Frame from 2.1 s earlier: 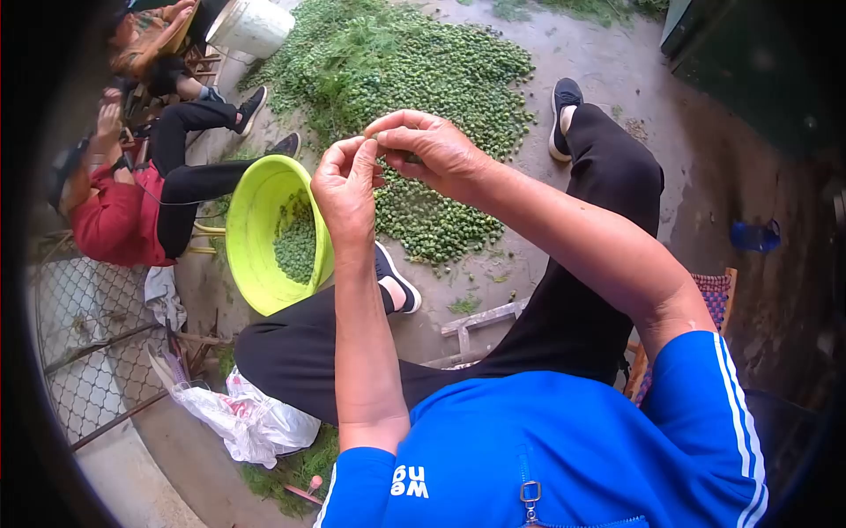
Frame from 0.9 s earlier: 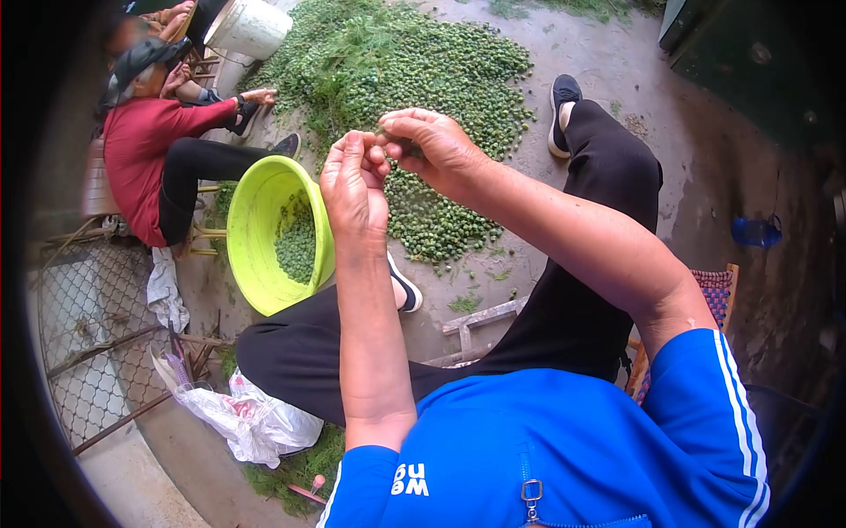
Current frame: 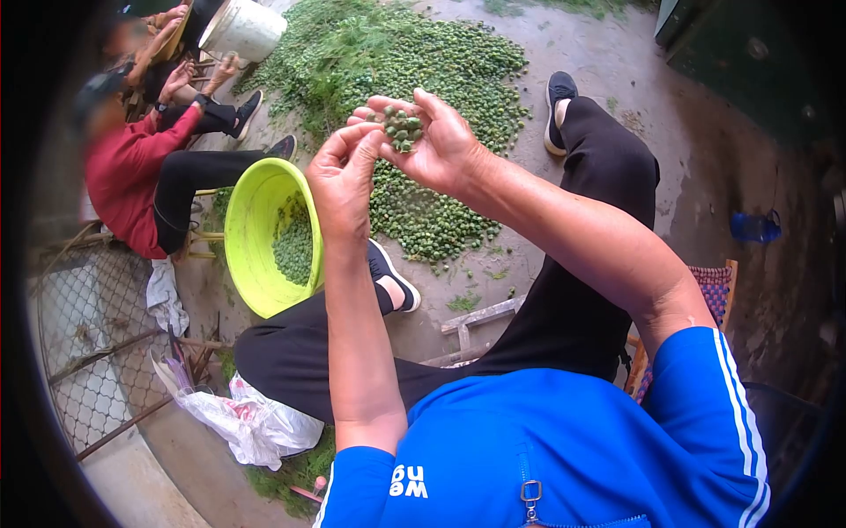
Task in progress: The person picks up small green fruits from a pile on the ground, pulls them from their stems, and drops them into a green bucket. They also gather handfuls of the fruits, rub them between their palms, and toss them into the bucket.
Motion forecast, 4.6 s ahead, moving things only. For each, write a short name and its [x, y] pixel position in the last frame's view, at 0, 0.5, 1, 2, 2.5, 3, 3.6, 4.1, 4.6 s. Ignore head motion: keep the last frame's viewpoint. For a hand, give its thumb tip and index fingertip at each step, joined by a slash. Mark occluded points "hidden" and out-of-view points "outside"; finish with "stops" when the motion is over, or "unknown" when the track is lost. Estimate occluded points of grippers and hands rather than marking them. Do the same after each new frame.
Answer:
handful of small green fruits: [402, 128] [396, 126] [383, 148] [377, 135] [388, 123] [394, 155] [396, 166] [399, 188] [383, 203]
left hand: [377, 134]/[376, 124] [391, 149]/[386, 135] [361, 144]/[359, 143] [453, 55]/[453, 54] [310, 157]/[331, 127] [358, 150]/[364, 117] [357, 147]/[388, 118] [367, 159]/[389, 145] [367, 173]/[376, 168]
right hand: [420, 93]/[371, 104] [420, 91]/[369, 104] [371, 122]/[365, 125] [402, 97]/[379, 106] [393, 88]/[364, 96] [420, 69]/[386, 70] [390, 128]/[382, 120] [382, 161]/[385, 155] [385, 168]/[384, 162]

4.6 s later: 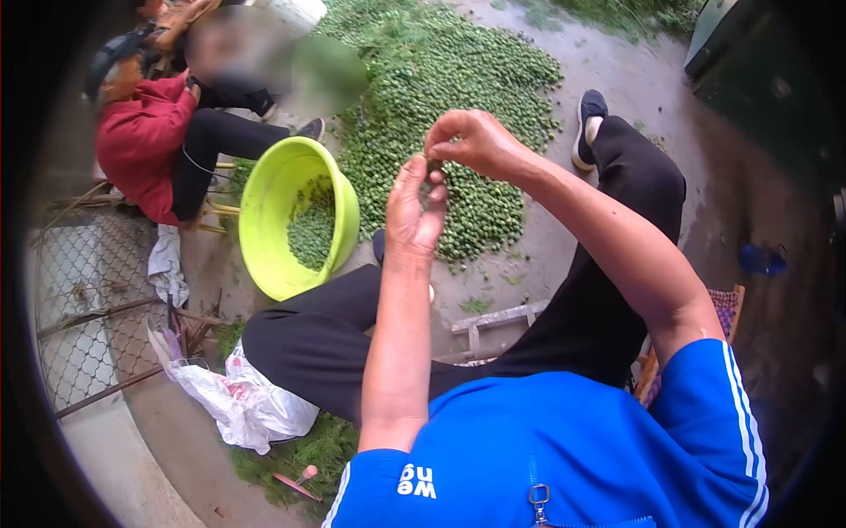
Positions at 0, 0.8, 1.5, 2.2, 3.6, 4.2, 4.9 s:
handful of small green fruits: hidden hidden hidden hidden hidden [409, 133] [460, 111]
left hand: [417, 157]/[426, 154] [426, 163]/[426, 155] [423, 182]/[429, 172] [287, 226]/[300, 223] [423, 148]/[413, 134] [394, 121]/[401, 119] [402, 82]/[414, 73]
right hand: [435, 155]/[434, 150] [433, 150]/[436, 156] [438, 163]/[442, 160] [547, 38]/[549, 29] [553, 46]/[544, 51] [488, 105]/[472, 115] [477, 78]/[452, 76]

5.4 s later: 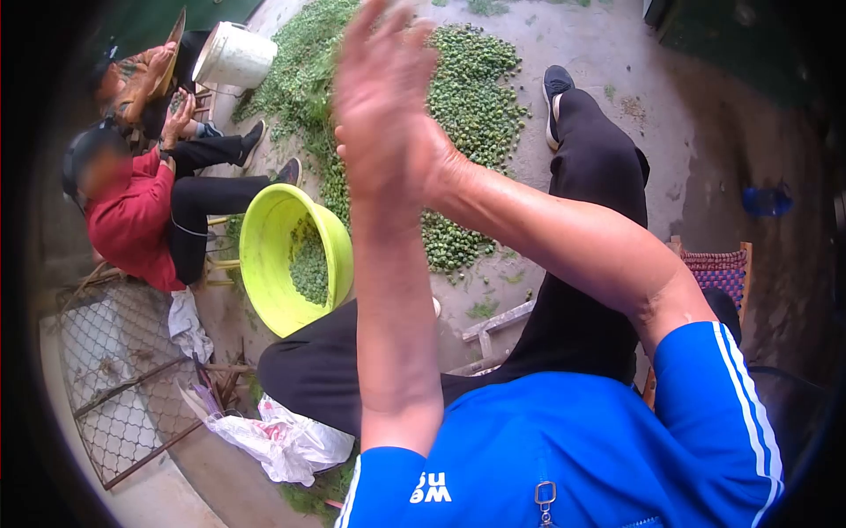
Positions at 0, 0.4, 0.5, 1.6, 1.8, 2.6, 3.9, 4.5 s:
handful of small green fruits: [394, 146] [392, 149] [386, 160] [401, 144] [392, 148] [409, 156] [395, 142] hidden
left hand: [401, 32]/[384, 4] [335, 172]/[356, 147] [337, 176]/[354, 149] [398, 143]/[383, 127] [400, 151]/[384, 137] [299, 208]/[306, 199] [363, 148]/[360, 143] [480, 57]/[483, 27]
right hand: [392, 96]/[361, 110] [376, 117]/[358, 138] [362, 128]/[354, 148] [397, 99]/[372, 133] [380, 107]/[367, 141] [393, 129]/[370, 144] [408, 93]/[355, 116] [408, 70]/[388, 72]

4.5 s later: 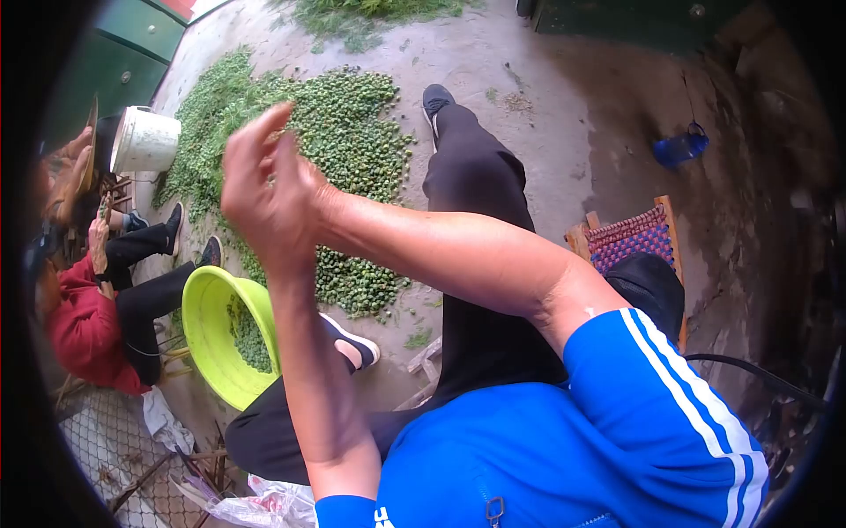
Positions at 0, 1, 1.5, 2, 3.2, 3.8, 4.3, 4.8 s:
handful of small green fruits: hidden [266, 218] [273, 219] [275, 219] [257, 228] [268, 232] [269, 237] [277, 225]
left hand: [291, 132]/[285, 104] [275, 226]/[243, 209] [274, 231]/[254, 208] [272, 234]/[259, 223] [198, 264]/[209, 249] [267, 241]/[252, 225] [267, 248]/[255, 238] [245, 258]/[247, 249]
right hand: [265, 146]/[249, 154] [264, 168]/[227, 207] [266, 178]/[232, 211] [264, 186]/[233, 216] [256, 177]/[214, 221] [256, 185]/[228, 222] [256, 193]/[231, 225] [266, 192]/[238, 224]

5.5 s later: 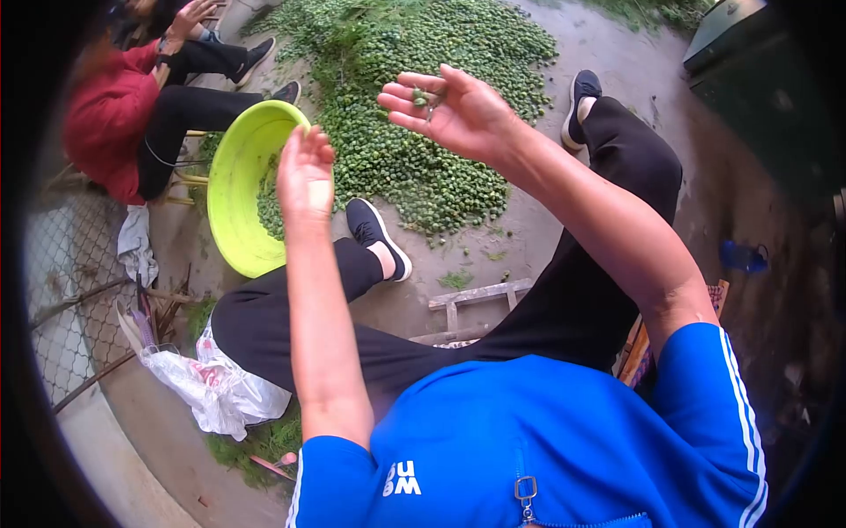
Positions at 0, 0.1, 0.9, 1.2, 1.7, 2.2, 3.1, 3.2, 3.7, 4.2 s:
handful of small green fruits: [422, 99] [418, 96] [387, 105] [278, 163] hidden hidden hidden hidden hidden hidden
left hand: [291, 137]/[301, 127] [349, 114]/[354, 105] [376, 106]/[374, 97] [268, 161]/[272, 160] [424, 195]/[429, 199] [475, 252]/[473, 242] [476, 257]/[474, 247] [476, 255]/[473, 246] [476, 260]/[474, 252] [468, 252]/[467, 247]
right hand: [445, 68]/[402, 82] [445, 63]/[396, 77] [489, 35]/[453, 42] [588, 12]/[551, 7] [503, 17]/[469, 17] [466, 34]/[453, 25] [454, 37]/[426, 49] [443, 42]/[421, 51] [442, 56]/[429, 51] [450, 27]/[437, 25]

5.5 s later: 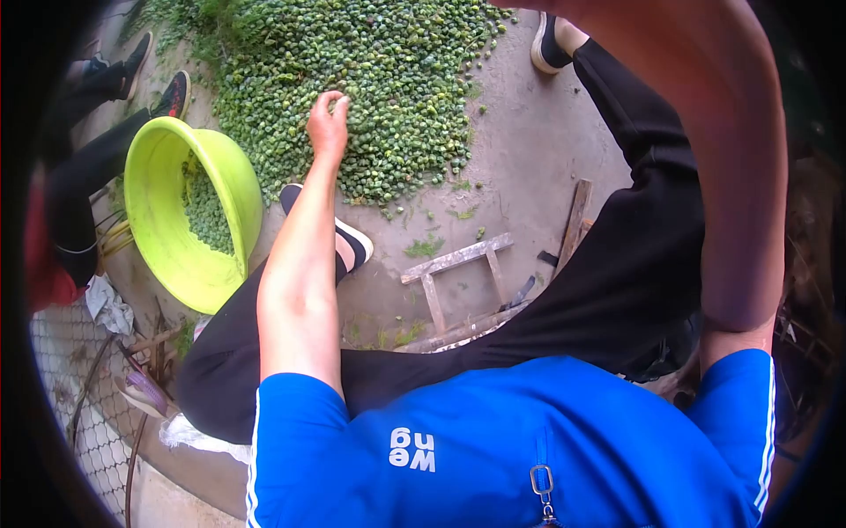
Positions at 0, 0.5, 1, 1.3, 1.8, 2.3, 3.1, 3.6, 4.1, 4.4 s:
handful of small green fruits: [334, 106] [242, 123] [372, 127] [376, 114] [363, 131] [381, 150] [334, 155] [322, 196] [322, 194] [341, 197]
small green sprig: hidden hidden hidden hidden [471, 298] [650, 344] [760, 366] stops
left hand: [349, 97]/[340, 91] [192, 117]/[201, 103] unknown
right hand: outside [384, 23]/[335, 55] [410, 7]/[275, 16] outside [386, 3]/[290, 42] outside/[280, 19] outside [378, 15]/[346, 12] [336, 152]/[358, 106] [334, 125]/[338, 112]

